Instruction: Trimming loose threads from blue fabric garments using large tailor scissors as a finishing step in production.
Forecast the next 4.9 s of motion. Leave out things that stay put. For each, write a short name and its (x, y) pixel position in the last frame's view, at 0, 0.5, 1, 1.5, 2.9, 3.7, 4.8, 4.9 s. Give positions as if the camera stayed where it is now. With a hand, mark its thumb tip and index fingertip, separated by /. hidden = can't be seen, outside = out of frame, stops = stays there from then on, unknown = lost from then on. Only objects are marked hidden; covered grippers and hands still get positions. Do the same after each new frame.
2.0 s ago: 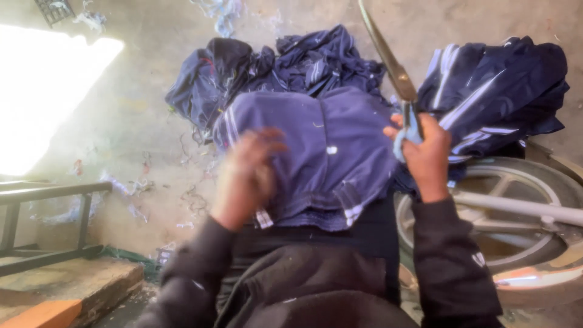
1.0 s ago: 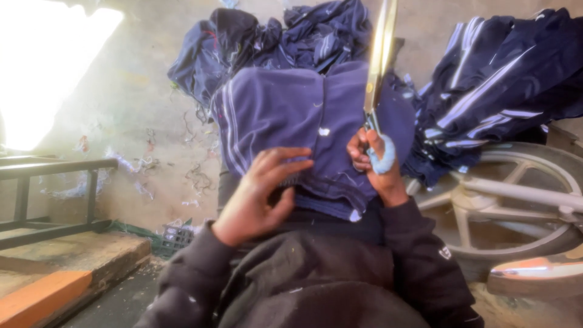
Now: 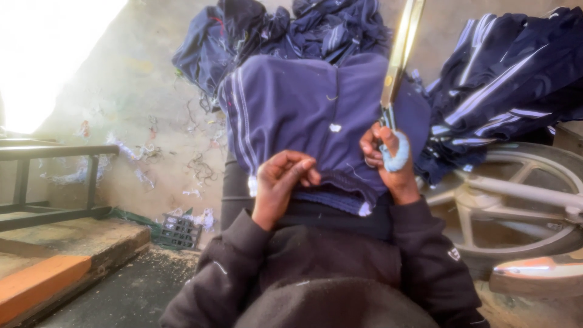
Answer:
large tailor scissors with blue-wrapped handle: (388, 87) (377, 90) (369, 150) (397, 249) (319, 64) (300, 95) (332, 215) (332, 214)
blue shorts with white side stripes: (323, 132) (324, 130) (322, 129) (325, 128) (316, 122) (300, 119) (303, 122) (304, 122)
left hand: (310, 162)/(314, 161) (335, 189)/(332, 175) (320, 183)/(319, 183) (314, 179)/(314, 181) (228, 146)/(236, 141) (278, 161)/(275, 161) (264, 165)/(258, 171) (264, 165)/(259, 170)
right hand: (383, 127)/(375, 135) (371, 132)/(369, 141) (426, 201)/(395, 205) (476, 284)/(473, 285) (335, 100)/(322, 114) (310, 138)/(308, 145) (391, 243)/(380, 256) (392, 243)/(379, 256)

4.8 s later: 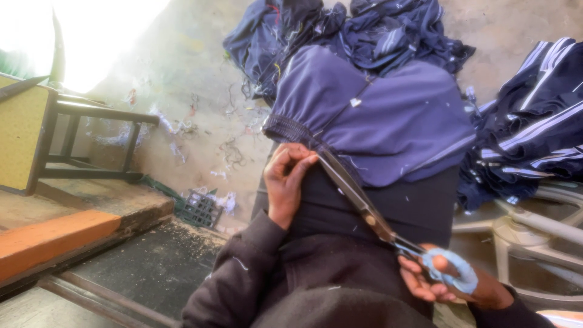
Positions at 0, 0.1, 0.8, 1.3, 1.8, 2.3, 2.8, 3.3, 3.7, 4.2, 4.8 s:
large tailor scissors with blue-wrapped handle: (372, 220) (371, 219) (365, 214) (349, 203) (361, 208) (374, 113) (355, 104) (354, 106) (355, 188) (338, 173) (360, 102)
left hand: (314, 156)/(308, 161) (314, 156)/(308, 161) (317, 158)/(311, 163) (313, 160)/(309, 164) (295, 153)/(296, 155) (308, 141)/(305, 112) (319, 133)/(308, 114) (296, 109)/(295, 112) (291, 109)/(291, 112) (297, 119)/(298, 122) (298, 137)/(301, 113)
right hand: (436, 261)/(418, 273) (438, 261)/(416, 272) (430, 251)/(408, 265) (411, 236)/(389, 252) (409, 239)/(403, 261) (436, 164)/(387, 174) (396, 139)/(364, 156) (402, 143)/(366, 160) (423, 222)/(391, 244) (405, 196)/(371, 223) (412, 143)/(379, 162)

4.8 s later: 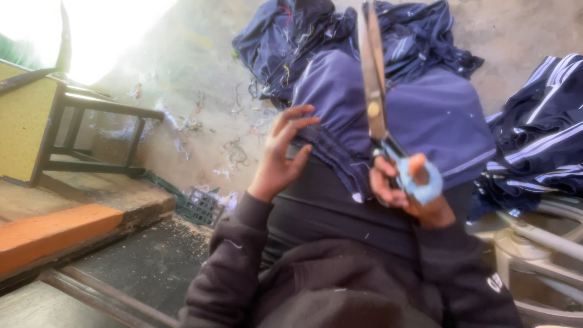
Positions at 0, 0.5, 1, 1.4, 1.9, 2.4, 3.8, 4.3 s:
large tailor scissors with blue-wrapped handle: (374, 110) (375, 96) (373, 98) (377, 101) (371, 103) (362, 115) (366, 209) (351, 201)
blue shorts with white side stripes: (387, 126) (381, 122) (383, 124) (387, 125) (387, 131) (386, 130) (377, 137) (377, 138)
left hand: (313, 142)/(319, 119) (326, 150)/(329, 152) (316, 149)/(318, 147) (308, 142)/(310, 115) (307, 135)/(310, 132) (314, 130)/(307, 138) (311, 140)/(312, 143) (317, 152)/(315, 149)
right hand: (426, 153)/(391, 171) (414, 129)/(383, 149) (413, 132)/(382, 151) (356, 163)/(373, 155) (358, 170)/(372, 161) (342, 206)/(362, 191) (425, 262)/(400, 264) (403, 243)/(385, 252)

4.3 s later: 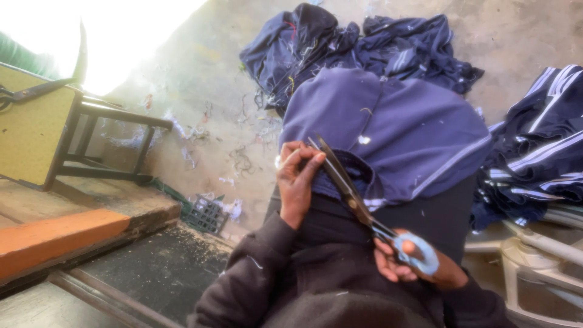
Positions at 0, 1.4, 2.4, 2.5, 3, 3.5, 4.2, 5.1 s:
large tailor scissors with blue-wrapped handle: (354, 204) (397, 93) (401, 108) (405, 136) (390, 229) (373, 201) (377, 161) (430, 92)
blue shorts with white side stripes: (379, 141) (379, 134) (380, 136) (380, 135) (385, 130) (383, 131) (384, 135) (372, 129)
left hand: (321, 155)/(319, 153) (349, 156)/(345, 157) (341, 151)/(334, 150) (338, 148)/(334, 148) (343, 138)/(342, 144) (340, 163)/(339, 168) (256, 130)/(224, 108) (333, 166)/(332, 127)
right hand: (406, 245)/(388, 255) (419, 128)/(391, 145) (429, 149)/(399, 167) (449, 198)/(415, 197) (460, 274)/(428, 286) (429, 236)/(409, 249) (437, 201)/(403, 225) (471, 155)/(420, 162)

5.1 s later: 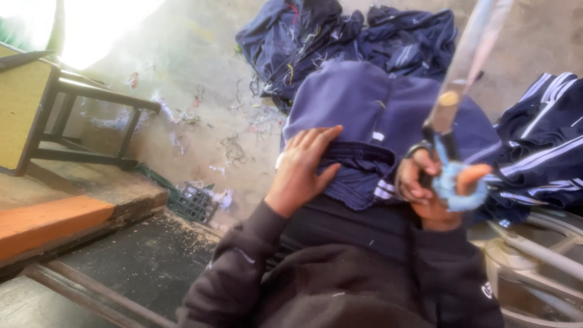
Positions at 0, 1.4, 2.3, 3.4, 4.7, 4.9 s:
large tailor scissors with blue-wrapped handle: (448, 100) (485, 251) (455, 158) (435, 222) (373, 100) (381, 103)
blue shorts with white side stripes: (383, 135) (371, 211) (379, 204) (356, 228) (359, 213) (358, 212)
left hand: (336, 168)/(340, 128) (263, 261)/(274, 247) (297, 98)/(305, 103) (274, 203)/(266, 180) (335, 86)/(328, 84) (330, 96)/(324, 93)
right hand: (486, 171)/(430, 172) (462, 291)/(467, 280) (458, 218)/(431, 210) (403, 275)/(420, 277) (372, 142)/(364, 153) (404, 151)/(385, 162)

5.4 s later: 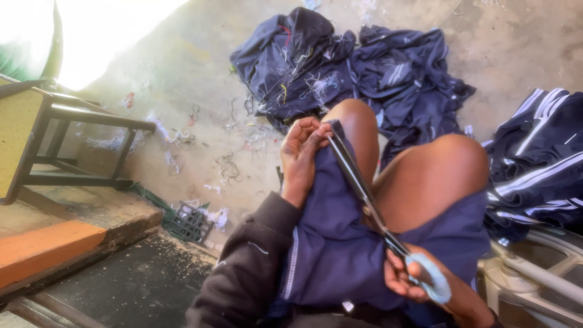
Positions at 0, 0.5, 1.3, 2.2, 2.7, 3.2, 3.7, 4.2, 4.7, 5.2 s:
large tailor scissors with blue-wrapped handle: (369, 209) (354, 182) (372, 165) (419, 149) (365, 146) (368, 147) (367, 149) (367, 150) (367, 149) (374, 164)
blue shorts with white side stripes: (355, 248) (353, 247) (354, 248) (358, 263) (352, 256) (351, 253) (352, 260) (351, 267) stops
left hand: (322, 129)/(321, 125) (325, 136)/(322, 131) (336, 151)/(326, 137) (344, 166)/(347, 155) (325, 145)/(329, 129) (342, 131)/(343, 124) (334, 148)/(338, 148) (338, 164)/(339, 152) (341, 166)/(344, 150) (339, 162)/(338, 162)
right hand: (414, 269)/(398, 267) (385, 235)/(374, 238) (411, 226)/(391, 229) (436, 197)/(392, 203) (374, 186)/(352, 199) (377, 186)/(357, 199) (374, 187)/(357, 200) (372, 187)/(356, 201) (371, 188)/(355, 201) (406, 212)/(378, 226)

